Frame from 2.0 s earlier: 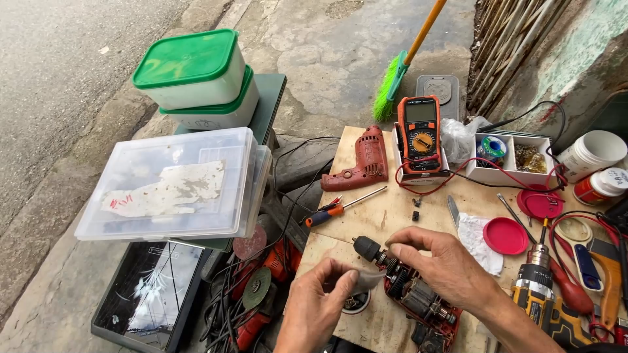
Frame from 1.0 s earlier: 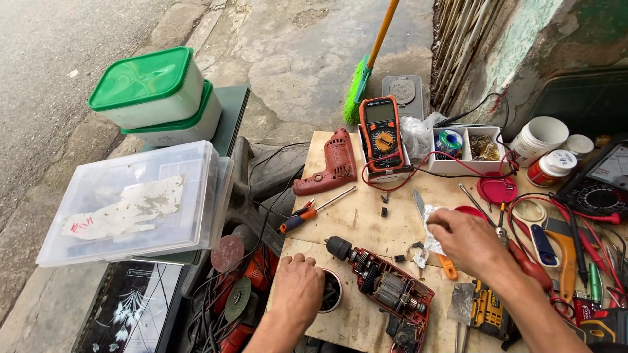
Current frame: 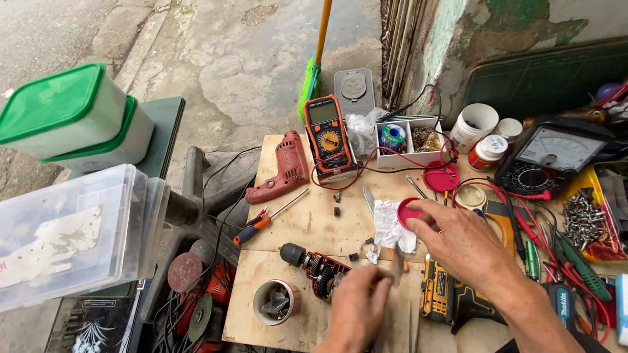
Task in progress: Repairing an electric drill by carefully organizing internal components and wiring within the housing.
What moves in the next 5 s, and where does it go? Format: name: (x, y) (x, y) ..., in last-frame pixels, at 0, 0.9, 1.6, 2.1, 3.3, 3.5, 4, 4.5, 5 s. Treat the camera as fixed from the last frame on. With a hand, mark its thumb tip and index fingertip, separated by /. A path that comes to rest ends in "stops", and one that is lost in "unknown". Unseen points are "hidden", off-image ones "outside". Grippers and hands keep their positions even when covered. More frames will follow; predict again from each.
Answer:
small clear bag of carbon brushes: (396, 265) (355, 209) (325, 202) (330, 203) (273, 186) (274, 189) (282, 197) (302, 220) (310, 214)
carbon brush with spring: (338, 197) hidden hidden hidden (349, 193) (349, 195) (355, 208) (360, 195) (359, 193)
left hand: (389, 281)/(391, 280) (346, 204)/(345, 217) (325, 209)/(319, 220) (334, 220)/(332, 177) (289, 194)/(282, 171) (289, 197)/(284, 174) (296, 207)/(291, 184) (315, 236)/(313, 204) (322, 229)/(320, 200)
right hand: (411, 220)/(407, 217) (365, 209)/(352, 216) (334, 204)/(332, 201) (338, 195)/(338, 202) (335, 200)/(348, 196) (348, 201)/(347, 198) (349, 208)/(349, 205) (362, 194)/(356, 189) (365, 195)/(359, 182)

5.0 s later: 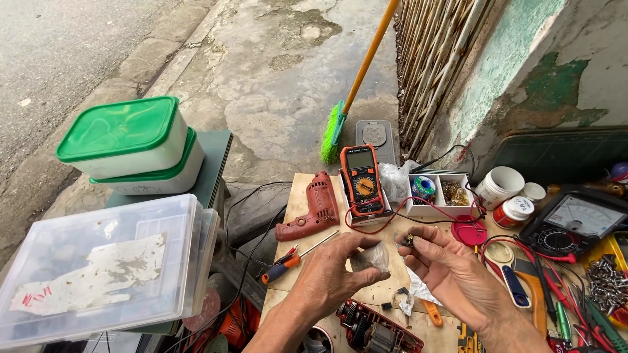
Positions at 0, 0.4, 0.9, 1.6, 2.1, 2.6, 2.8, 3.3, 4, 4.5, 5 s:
small clear bag of carbon brushes: (371, 259) (371, 257) (373, 259) (373, 260) (372, 260) (375, 263) (375, 264) (374, 264) (377, 265) (380, 261) (384, 261)
carbon brush with spring: (407, 240) (409, 243) (413, 242) (409, 246) (413, 247) (406, 255) (393, 260) (390, 257) (389, 256) (392, 253) (394, 250)
left hand: (385, 276)/(377, 245) (386, 273)/(378, 243) (389, 275)/(380, 244) (388, 275)/(379, 245) (388, 275)/(379, 244) (390, 278)/(380, 249) (391, 278)/(381, 255) (391, 279)/(380, 255) (392, 279)/(383, 258) (396, 275)/(392, 257) (399, 273)/(398, 257)
right hand: (419, 244)/(410, 230) (421, 241)/(415, 232) (423, 245)/(411, 229) (420, 248)/(415, 237) (424, 247)/(420, 237) (416, 252)/(411, 244) (402, 257)/(396, 248) (397, 257)/(393, 248) (393, 256)/(389, 248) (418, 261)/(403, 236) (406, 254)/(397, 245)

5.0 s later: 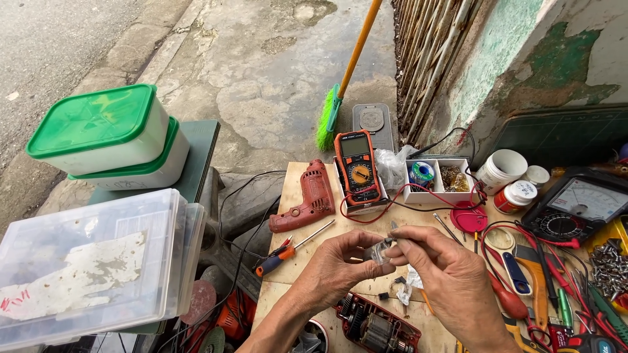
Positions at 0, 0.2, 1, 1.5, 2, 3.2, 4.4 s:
small clear bag of carbon brushes: (379, 253) (375, 253) (380, 251) (380, 237) (379, 225) (379, 230) (379, 230)
carbon brush with spring: (389, 242) (388, 241) hidden hidden hidden (463, 226) (508, 236)
left hand: (394, 267)/(393, 249) (390, 267)/(387, 249) (388, 260)/(388, 246) (364, 280)/(339, 221) (331, 249)/(341, 234) (374, 266)/(378, 264) (373, 294)/(375, 290)
right hand: (401, 246)/(392, 237) (400, 250)/(395, 238) (377, 260)/(377, 250) (389, 244)/(379, 236) (382, 233)/(384, 212) (460, 257)/(454, 234) (508, 243)/(496, 226)

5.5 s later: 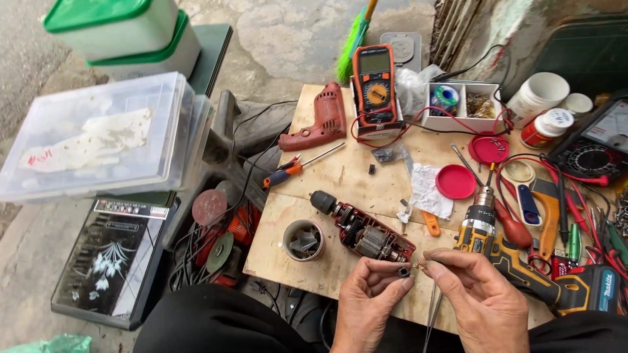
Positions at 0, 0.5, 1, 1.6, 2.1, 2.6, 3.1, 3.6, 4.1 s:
carbon brush with spring: (420, 264) (398, 265) (410, 272) (406, 264) (407, 268) (408, 269) (410, 270) (401, 265) (403, 268)
left hand: (412, 280)/(401, 269) (399, 277)/(389, 266) (389, 272)/(399, 261) (390, 270)/(393, 260) (390, 272)/(394, 262) (389, 270)/(392, 259) stops
right hand: (431, 267)/(433, 255) (408, 270)/(409, 258) (418, 269)/(418, 260) (415, 266)/(417, 261) (417, 271)/(418, 262) (416, 273)/(418, 264) (421, 271)/(420, 265) (410, 282)/(403, 267) (412, 280)/(409, 272)

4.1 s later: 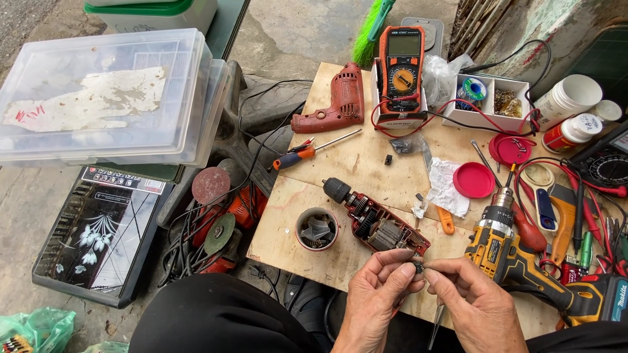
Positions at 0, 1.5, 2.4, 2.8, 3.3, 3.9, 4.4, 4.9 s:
black carbon brush holder: (417, 268) (427, 279) (449, 248) (430, 240) (425, 242) (424, 244) (417, 243) (409, 241)
left hand: (411, 268)/(411, 253) (427, 288)/(429, 268) (433, 252)/(436, 235) (429, 246)/(428, 233) (422, 241)/(426, 240) (417, 243)/(415, 240) (410, 241)/(416, 229) (402, 239)/(403, 238)
right hand: (430, 277)/(426, 269) (442, 282)/(436, 269) (463, 254)/(458, 241) (438, 249)/(434, 234) (437, 252)/(431, 241) (426, 258)/(423, 241) (438, 258)/(437, 244) (447, 254)/(441, 252)

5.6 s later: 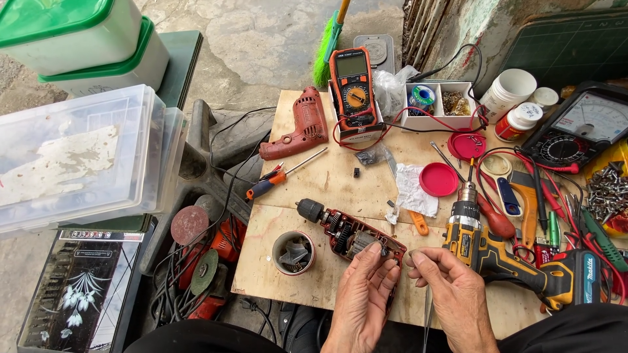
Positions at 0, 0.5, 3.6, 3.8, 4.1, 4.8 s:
black carbon brush holder: (383, 251) (367, 244) (379, 246) (369, 242) (364, 241) (371, 244)
left hand: (376, 247)/(375, 247) (358, 237)/(355, 229) (372, 250)/(374, 232) (362, 242)/(363, 228) (358, 243)/(358, 230) (370, 250)/(366, 234)

